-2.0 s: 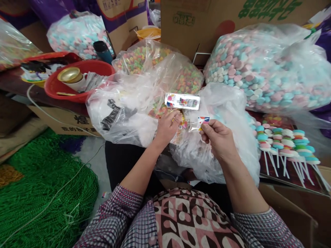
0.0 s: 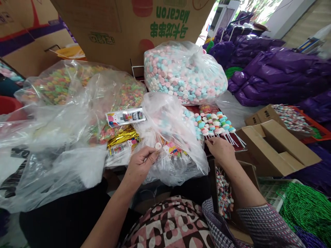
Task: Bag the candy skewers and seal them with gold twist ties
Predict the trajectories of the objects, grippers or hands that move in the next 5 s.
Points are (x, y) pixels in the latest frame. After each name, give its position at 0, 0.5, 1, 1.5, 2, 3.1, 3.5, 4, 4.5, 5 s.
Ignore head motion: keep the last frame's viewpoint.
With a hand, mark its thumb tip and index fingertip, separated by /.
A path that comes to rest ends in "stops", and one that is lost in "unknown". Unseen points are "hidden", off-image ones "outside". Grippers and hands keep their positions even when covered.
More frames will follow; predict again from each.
clear printed candy wrapper: (165, 149) (155, 145) (154, 159) (162, 154) (163, 158) (161, 157) (162, 158) (162, 160) (162, 163) (157, 161)
marshmallow candy skewer: (204, 128) (207, 126) (215, 133) (180, 157) (172, 155) (170, 157) (170, 156) (170, 157) (163, 156) (166, 150)
left hand: (158, 152)/(159, 156) (148, 148)/(146, 148) (145, 156)/(149, 158) (159, 149)/(159, 148) (159, 149)/(161, 142) (156, 148)/(159, 146) (157, 149)/(162, 148) (159, 152)/(163, 146) (157, 151)/(161, 145) (149, 147)/(151, 138)
right hand: (207, 140)/(208, 143) (211, 139)/(209, 141) (217, 152)/(216, 149) (195, 171)/(193, 170) (188, 171)/(185, 167) (187, 173)/(183, 170) (185, 172)/(182, 169) (187, 171)/(184, 169) (177, 173)/(175, 174) (176, 164)/(177, 165)

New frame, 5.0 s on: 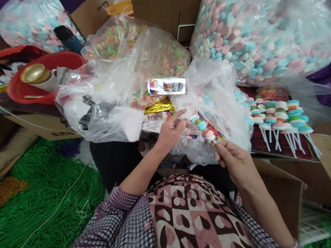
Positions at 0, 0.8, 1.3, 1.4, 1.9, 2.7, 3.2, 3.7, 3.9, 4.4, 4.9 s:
clear printed candy wrapper: (190, 135) (193, 135) (194, 136) (195, 137) (187, 132) (196, 140) (199, 141) (199, 137) (203, 136) (198, 136) (193, 131)
marshmallow candy skewer: (203, 127) (196, 120) (199, 118) (199, 118) (214, 135) (219, 120) (202, 113) (223, 107) (231, 106) (226, 108) (239, 105)
left hand: (187, 120)/(189, 111) (193, 128)/(192, 127) (192, 131)/(191, 134) (192, 133)/(189, 136) (182, 126)/(179, 131) (189, 136)/(191, 138) (200, 139)/(197, 141) (191, 134)/(189, 130) (193, 139)/(190, 134) (189, 130)/(182, 141) (178, 124)/(175, 133)
right hand: (214, 144)/(211, 146) (200, 140)/(197, 142) (203, 138)/(199, 139) (202, 138)/(198, 140) (222, 152)/(215, 154) (225, 143)/(220, 142) (206, 134)/(203, 134) (218, 129)/(216, 130) (221, 129)/(219, 130) (219, 131)/(216, 131) (227, 132)/(223, 134)

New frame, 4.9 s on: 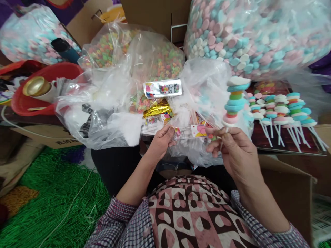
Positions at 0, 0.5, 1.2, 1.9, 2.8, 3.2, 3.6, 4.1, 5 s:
clear printed candy wrapper: (191, 132) (180, 133) (187, 134) (188, 137) (188, 141) (191, 138) (191, 135) (176, 117) (166, 118)
marshmallow candy skewer: (235, 104) (219, 138) (217, 139) (216, 143) (200, 142) (197, 140) (196, 135) (180, 122) (171, 123)
left hand: (176, 126)/(174, 135) (172, 127)/(172, 134) (175, 127)/(173, 135) (176, 130)/(174, 138) (179, 131)/(171, 141) (180, 129)/(172, 140) (173, 122)/(176, 119) (181, 109)/(184, 110) (184, 118)/(186, 126)
right hand: (224, 132)/(221, 134) (232, 153)/(225, 151) (242, 153)/(235, 149) (236, 151)/(236, 148) (227, 150)/(223, 149) (220, 148)/(217, 148) (213, 145)/(214, 145) (198, 141)/(196, 140) (189, 140)/(184, 146)

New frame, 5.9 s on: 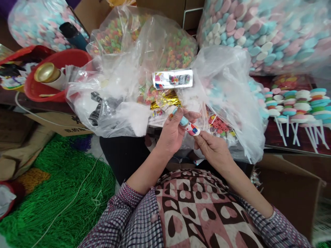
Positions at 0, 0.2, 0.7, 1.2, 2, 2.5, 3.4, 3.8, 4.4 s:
clear printed candy wrapper: (181, 119) (182, 120) (182, 122) (182, 125) (193, 113) (195, 111) (184, 106) (183, 106) (189, 105)
marshmallow candy skewer: (185, 123) (186, 124) (186, 127) (186, 129) (192, 118) (194, 116) (184, 110) (184, 109) (190, 108)
left hand: (183, 105)/(188, 112) (187, 106)/(189, 116) (185, 108)/(188, 118) (185, 113)/(187, 120) (200, 133)/(201, 122) (200, 129)/(204, 124) (186, 117)/(191, 117) (191, 119)/(193, 117) (191, 124)/(189, 127)
right hand: (194, 134)/(196, 147) (192, 134)/(191, 138) (192, 136)/(192, 133) (191, 137)/(189, 132) (198, 130)/(194, 129) (201, 126)/(197, 126) (191, 131)/(189, 129) (187, 135)/(185, 136) (194, 130)/(193, 130)

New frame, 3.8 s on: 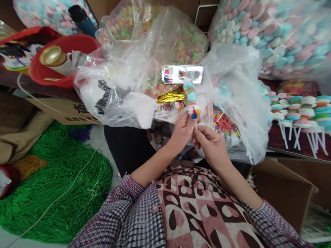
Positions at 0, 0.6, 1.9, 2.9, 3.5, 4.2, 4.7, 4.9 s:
clear printed candy wrapper: (191, 101) (197, 100) (200, 105) (199, 104) (189, 109) (187, 105) (193, 107) (190, 107)
marshmallow candy skewer: (192, 104) (198, 103) (199, 108) (198, 107) (192, 112) (189, 107) (194, 109) (192, 109)
left hand: (198, 113)/(199, 113) (197, 119)/(195, 122) (198, 115)/(197, 122) (195, 113)/(197, 120) (200, 129)/(198, 136) (197, 118)/(190, 127) (199, 115)/(196, 126) (201, 111)/(204, 118)
right hand: (193, 130)/(190, 131) (200, 126)/(198, 126) (201, 121)/(198, 121) (193, 128)/(193, 130) (205, 124)/(202, 128) (202, 125)/(198, 125) (205, 124)/(201, 121) (204, 126)/(199, 125)

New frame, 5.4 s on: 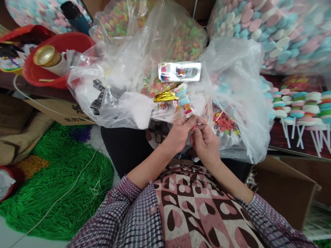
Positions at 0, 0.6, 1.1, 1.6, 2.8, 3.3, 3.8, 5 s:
clear printed candy wrapper: (185, 105) (202, 110) (205, 109) (176, 100) (157, 94) (164, 96) (160, 90) hidden
marshmallow candy skewer: (187, 107) (202, 113) (203, 110) (175, 102) (158, 97) (164, 98) (160, 93) hidden
gold twist tie: hidden hidden hidden hidden (172, 100) (173, 104) (170, 105) (165, 107)
left hand: (199, 112)/(200, 123) (211, 127)/(203, 140) (204, 127)/(198, 134) (175, 112)/(173, 119) (163, 102)/(166, 111) (171, 105)/(170, 112) (164, 98)/(169, 111) unknown
right hand: (194, 128)/(193, 132) (215, 112)/(204, 109) (202, 111)/(201, 101) (174, 94)/(174, 98) (175, 98)/(177, 101) (176, 105)/(174, 107) (176, 106)/(173, 110) (173, 107)/(169, 104)

